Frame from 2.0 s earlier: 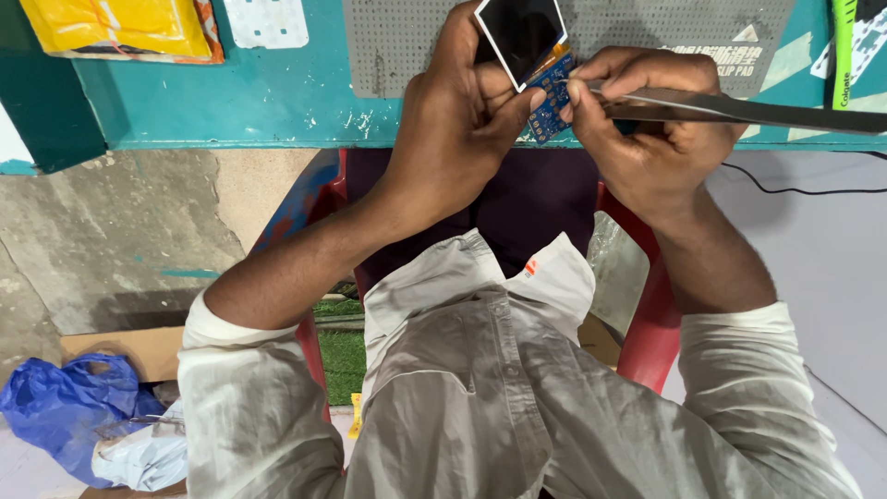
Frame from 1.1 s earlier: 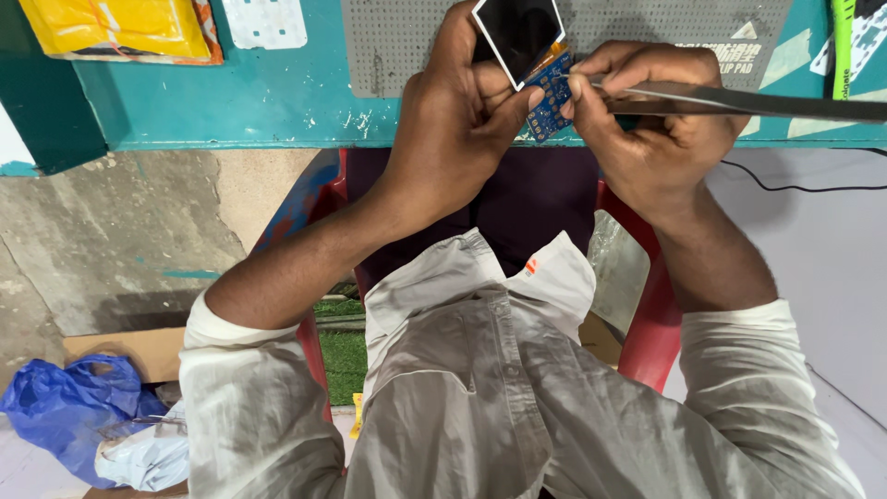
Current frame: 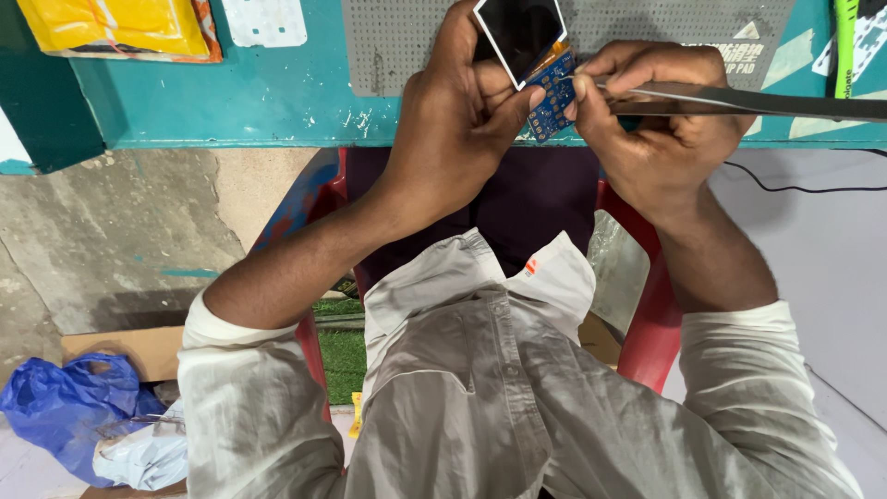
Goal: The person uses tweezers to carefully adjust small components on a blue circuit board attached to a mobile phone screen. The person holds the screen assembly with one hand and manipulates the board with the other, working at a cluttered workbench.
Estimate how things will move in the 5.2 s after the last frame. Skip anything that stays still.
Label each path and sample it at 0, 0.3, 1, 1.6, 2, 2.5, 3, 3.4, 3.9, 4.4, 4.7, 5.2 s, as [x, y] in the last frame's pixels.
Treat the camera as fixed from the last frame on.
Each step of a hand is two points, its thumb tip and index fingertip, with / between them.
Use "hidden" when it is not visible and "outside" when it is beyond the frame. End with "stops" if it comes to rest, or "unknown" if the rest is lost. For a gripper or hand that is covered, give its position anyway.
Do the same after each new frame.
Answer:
phone screen with attached blue circuit board: [535, 55] [534, 54] [537, 51] [535, 42] [539, 40] [522, 28] [519, 23] [525, 24] [521, 34] [518, 27] [518, 30] [528, 35]
metal tweezers: [726, 100] [725, 99] [730, 102] [739, 124] [736, 124] [729, 136] [731, 132] [715, 116] [718, 124] [719, 103] [704, 120] [707, 107]
left hand: [540, 88]/outside [538, 89]/outside [536, 87]/[507, 18] [527, 76]/[508, 10] [530, 77]/[504, 3] [525, 79]/outside [525, 72]/outside [529, 73]/outside [524, 84]/outside [524, 79]/outside [523, 84]/outside [529, 80]/outside
right hand: [577, 80]/[624, 67] [576, 81]/[622, 69] [583, 83]/[630, 71] [624, 85]/[689, 76] [612, 98]/[666, 67] [616, 97]/[654, 82] [595, 89]/[642, 81] [593, 94]/[633, 78] [601, 100]/[638, 82] [583, 84]/[631, 67] [574, 84]/[610, 73] [577, 79]/[608, 67]

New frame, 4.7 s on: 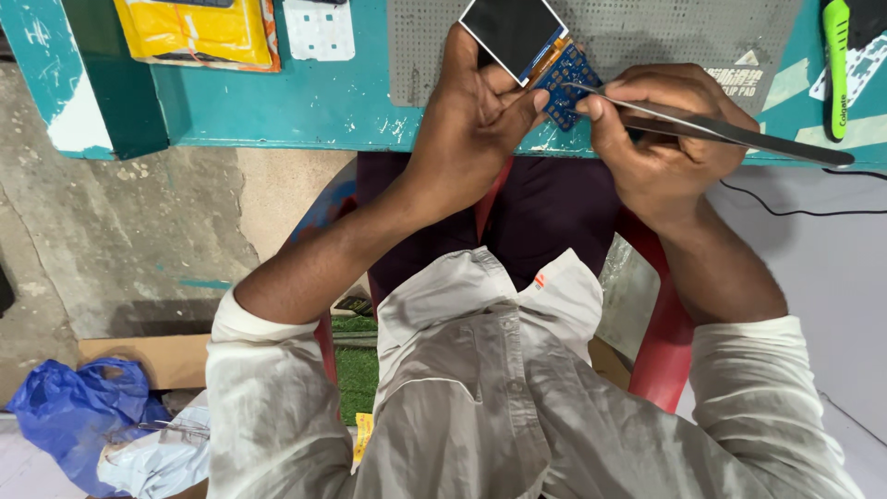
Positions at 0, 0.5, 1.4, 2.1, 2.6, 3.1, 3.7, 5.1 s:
phone screen with attached blue circuit board: [535, 51] [543, 56] [545, 61] stops
metal tweezers: [701, 126] [704, 115] [713, 102] stops
left hand: [539, 98]/[514, 20] [544, 95]/[517, 22] [544, 102]/[511, 22] [540, 105]/[503, 19] [543, 100]/[503, 8] [545, 101]/[501, 0] [543, 103]/[502, 10] [540, 104]/[498, 10]

